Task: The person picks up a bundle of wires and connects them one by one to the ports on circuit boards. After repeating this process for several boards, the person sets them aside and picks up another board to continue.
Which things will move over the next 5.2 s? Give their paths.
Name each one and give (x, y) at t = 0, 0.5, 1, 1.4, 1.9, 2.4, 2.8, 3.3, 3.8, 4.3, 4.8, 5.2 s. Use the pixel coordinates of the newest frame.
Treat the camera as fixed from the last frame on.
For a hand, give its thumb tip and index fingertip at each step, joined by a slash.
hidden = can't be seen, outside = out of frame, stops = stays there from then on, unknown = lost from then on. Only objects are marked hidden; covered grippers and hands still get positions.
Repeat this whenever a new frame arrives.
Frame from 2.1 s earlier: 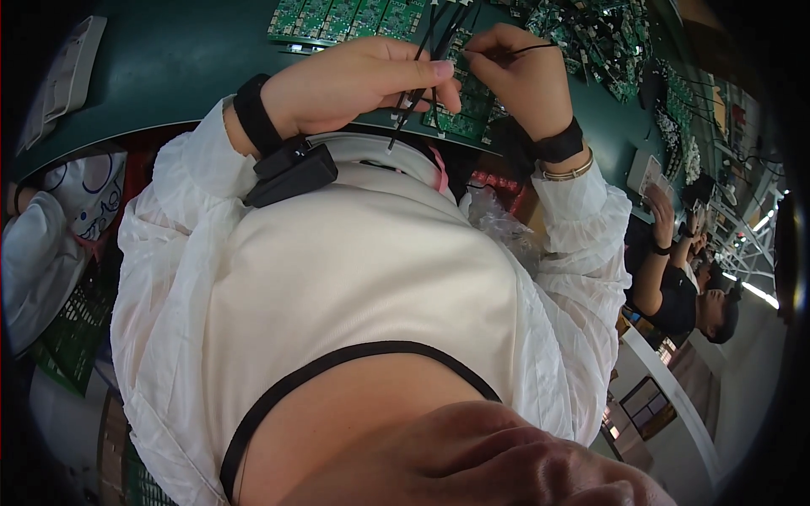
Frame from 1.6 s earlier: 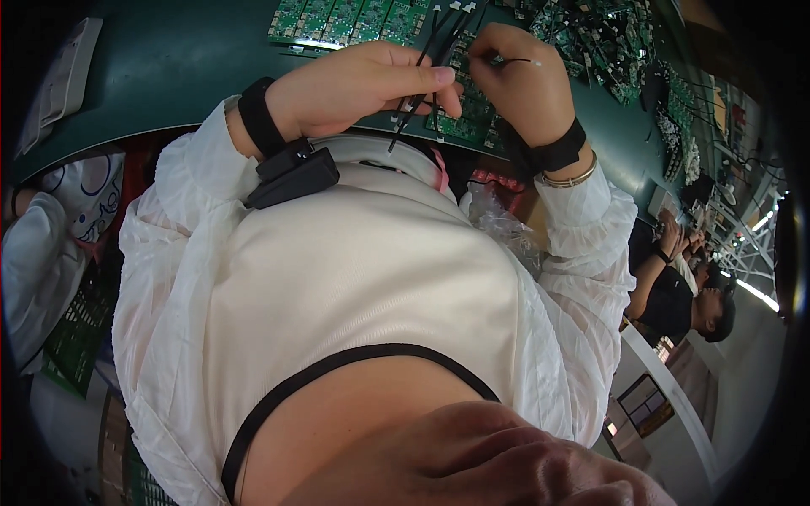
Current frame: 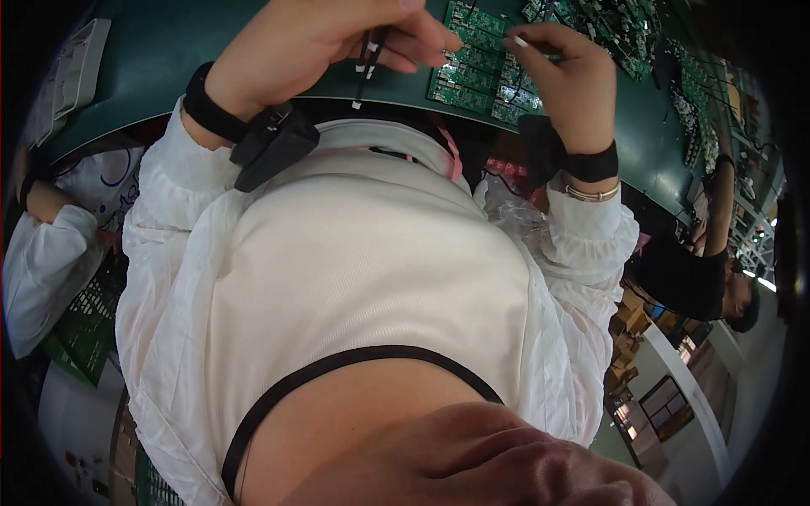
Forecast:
bundle of black wires: (377, 35) (413, 48) (408, 54) (404, 30) (432, 7) (427, 34) (408, 31) (431, 53) (428, 55) outside (426, 23) (419, 35)
black wire with white connectors: (521, 70) (477, 75) (471, 21) (491, 8) (491, 8) (491, 8) hidden hidden hidden hidden hidden hidden
black wire with white connectors: hidden hidden hidden hidden hidden (474, 71) (540, 68) (513, 97) (501, 70) hidden hidden hidden
black wire with white connectors: hidden hidden hidden hidden hidden hidden hidden hidden hidden hidden (447, 70) (473, 91)
left hand: outside/(449, 44) (432, 45)/(438, 83) (435, 46)/(440, 85) outside/(460, 29) (461, 20)/(465, 45) (432, 48)/(408, 73) (412, 7)/(424, 49) (441, 64)/(430, 101) (443, 69)/(433, 102) outside/(429, 40) (447, 43)/(432, 54) (458, 38)/(435, 71)
right hand: (515, 44)/(516, 36) (472, 50)/(469, 38) (472, 40)/(476, 35) (485, 75)/(491, 63) (453, 68)/(457, 44) (500, 81)/(492, 69) (503, 77)/(498, 62) (476, 76)/(473, 66) (471, 63)/(469, 52) (486, 73)/(494, 63) (464, 88)/(472, 75) (534, 98)/(538, 91)

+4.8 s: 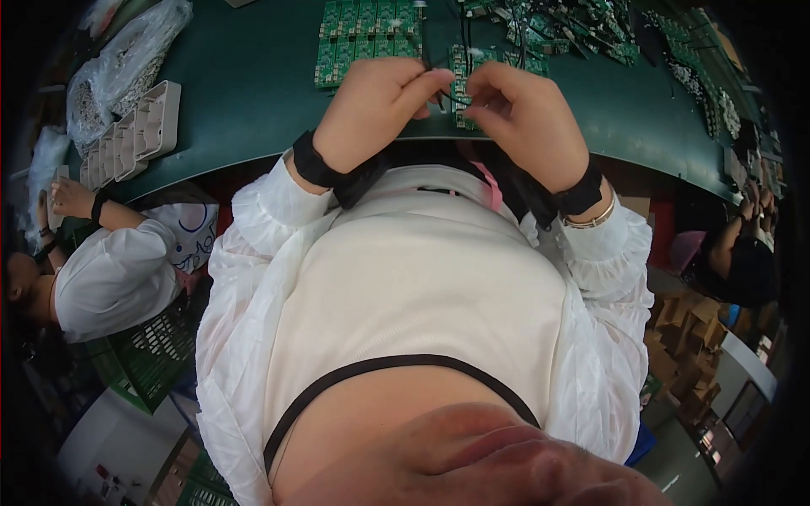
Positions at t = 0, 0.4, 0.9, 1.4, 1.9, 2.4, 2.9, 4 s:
bundle of black wires: (425, 66) (416, 73) (440, 89) (452, 94) (454, 85) (418, 75) (400, 50) (534, 33)
green circuit board panel: (496, 89) (496, 89) (496, 89) (496, 89) (496, 89) (493, 96) (662, 63) hidden
black wire with white connectors: (453, 99) (481, 113) (513, 131) (505, 123) (487, 107) hidden hidden hidden
left hand: (443, 77)/(440, 91) (441, 66)/(439, 98) (440, 104)/(453, 93) (455, 110)/(449, 109) (452, 106)/(435, 113) (414, 81)/(416, 114) (412, 49)/(421, 84) (529, 51)/(532, 52)
right hand: (471, 110)/(474, 98) (538, 107)/(539, 100) (481, 119)/(477, 110) (482, 115)/(476, 105) (475, 114)/(475, 95) (544, 108)/(542, 104) (683, 110)/(683, 111) (556, 19)/(533, 17)

